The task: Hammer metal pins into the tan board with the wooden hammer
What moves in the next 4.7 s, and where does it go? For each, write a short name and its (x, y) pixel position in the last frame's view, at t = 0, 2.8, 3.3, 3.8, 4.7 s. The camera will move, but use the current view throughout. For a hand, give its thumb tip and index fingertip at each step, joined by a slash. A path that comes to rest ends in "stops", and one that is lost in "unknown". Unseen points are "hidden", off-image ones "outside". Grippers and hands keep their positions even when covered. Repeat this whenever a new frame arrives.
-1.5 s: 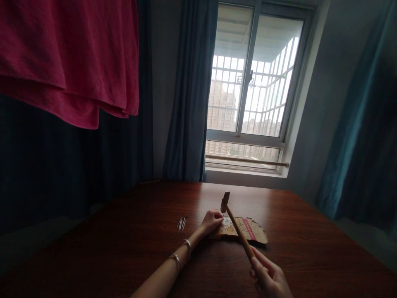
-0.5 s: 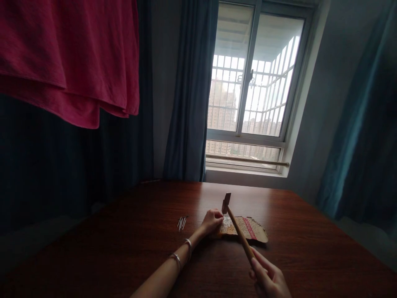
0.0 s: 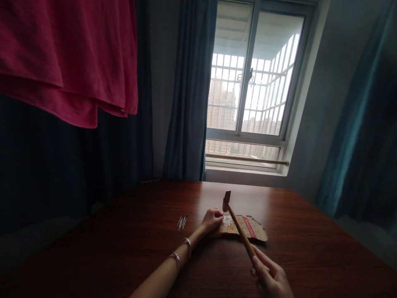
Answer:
wooden-handled hammer: (240, 230) (293, 253) stops
metal pin: (179, 221) (179, 221) (178, 221) (200, 211) (229, 232)
left hand: (223, 217)/(224, 219) (191, 211)/(191, 212) (177, 223)/(175, 223) (198, 216)/(198, 217) (229, 236)/(228, 238)

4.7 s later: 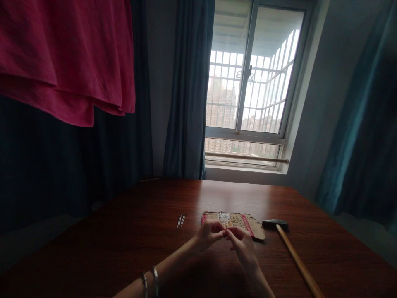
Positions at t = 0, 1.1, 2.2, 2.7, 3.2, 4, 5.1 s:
wooden-handled hammer: (291, 249) (291, 249) (291, 249) (291, 249) (272, 241) (242, 226) (237, 227)
metal pin: (226, 228) (224, 214) stops
left hand: (227, 233)/(226, 235) (221, 212)/(223, 202) (223, 214)/(224, 214) stops
right hand: (227, 231)/(224, 232) (226, 212)/(223, 213) (280, 245)/(280, 237) unknown

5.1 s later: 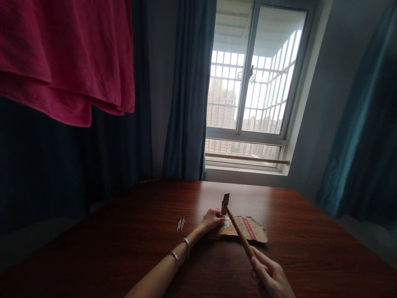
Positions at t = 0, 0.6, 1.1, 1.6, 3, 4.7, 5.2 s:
wooden-handled hammer: (239, 232) (240, 231) (242, 232) (241, 233) hidden (300, 255) (300, 255)
left hand: (226, 219)/(225, 220) (225, 219)/(224, 220) (225, 218)/(225, 221) (225, 219)/(225, 221) (225, 219)/(226, 221) (177, 218)/(179, 218) (179, 217)/(179, 219)

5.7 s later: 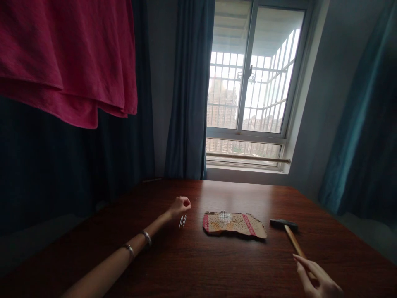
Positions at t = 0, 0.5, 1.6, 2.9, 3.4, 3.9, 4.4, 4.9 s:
wooden-handled hammer: (298, 248) (298, 248) (298, 248) (298, 248) (283, 241) (267, 233) (249, 224) (247, 224)
metal pin: (190, 206) (228, 228) (226, 214) stops
left hand: (191, 207)/(191, 208) (228, 233)/(227, 235) (220, 199)/(227, 204) (228, 214)/(228, 214) stops

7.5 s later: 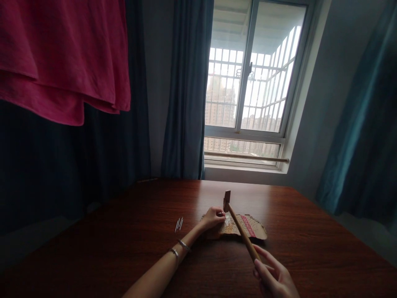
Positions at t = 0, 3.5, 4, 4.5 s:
wooden-handled hammer: (242, 232) (299, 254) stops
metal pin: (177, 225) (177, 223) (181, 219) (225, 237)
left hand: (226, 218)/(224, 219) (177, 227)/(174, 227) (181, 218)/(179, 220) (225, 236)/(223, 238)

